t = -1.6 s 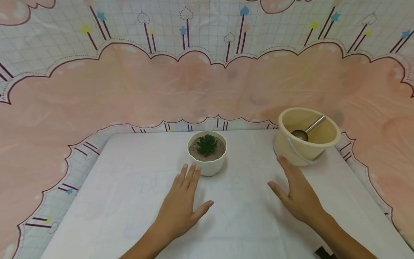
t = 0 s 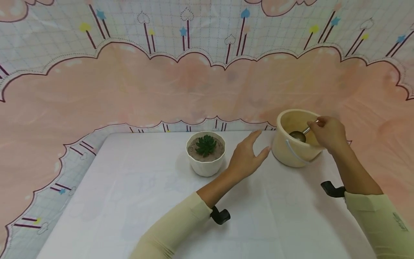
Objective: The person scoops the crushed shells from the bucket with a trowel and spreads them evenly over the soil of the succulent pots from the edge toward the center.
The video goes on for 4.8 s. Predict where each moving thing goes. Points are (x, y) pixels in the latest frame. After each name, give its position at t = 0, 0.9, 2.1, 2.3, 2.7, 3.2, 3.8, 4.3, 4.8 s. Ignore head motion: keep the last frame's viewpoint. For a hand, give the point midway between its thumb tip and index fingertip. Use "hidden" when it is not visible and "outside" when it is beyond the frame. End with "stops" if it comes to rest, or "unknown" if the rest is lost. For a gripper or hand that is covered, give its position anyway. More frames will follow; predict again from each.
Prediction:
metal scoop trowel: (303, 134) (302, 134) (298, 133) (303, 127) (316, 126) (311, 133) (309, 132) (301, 131) (301, 130)
left hand: (261, 139) (278, 131) (282, 129) stops
right hand: (310, 119) (304, 128) (296, 121) (307, 112) (321, 110) (315, 123) (313, 124) (304, 121) (304, 120)

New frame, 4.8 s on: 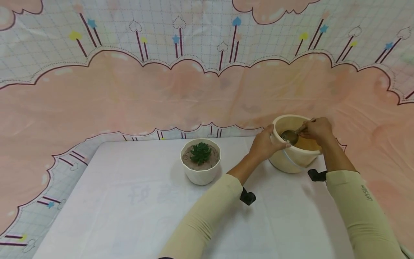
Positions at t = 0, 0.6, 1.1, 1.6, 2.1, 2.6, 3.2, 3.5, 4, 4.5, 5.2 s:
metal scoop trowel: (295, 134) (292, 134) (289, 137) (292, 142) (293, 142) (293, 143) (298, 135) (298, 134) (298, 130) (300, 128) (310, 124)
right hand: (298, 125) (293, 125) (289, 128) (290, 134) (290, 134) (290, 134) (300, 125) (303, 124) (308, 121) (313, 120) (322, 122)

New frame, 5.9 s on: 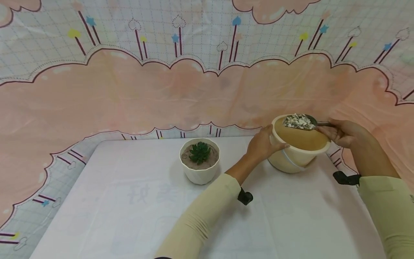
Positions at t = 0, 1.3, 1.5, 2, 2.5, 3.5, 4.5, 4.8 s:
metal scoop trowel: (308, 122) (259, 125) (248, 129) (234, 135) (235, 140) (235, 143) (234, 141) (235, 138)
left hand: (275, 134) (233, 136) (220, 141) (196, 148) (191, 152) unknown
right hand: (320, 119) (270, 118) (259, 121) (245, 128) (246, 132) (247, 132) stops

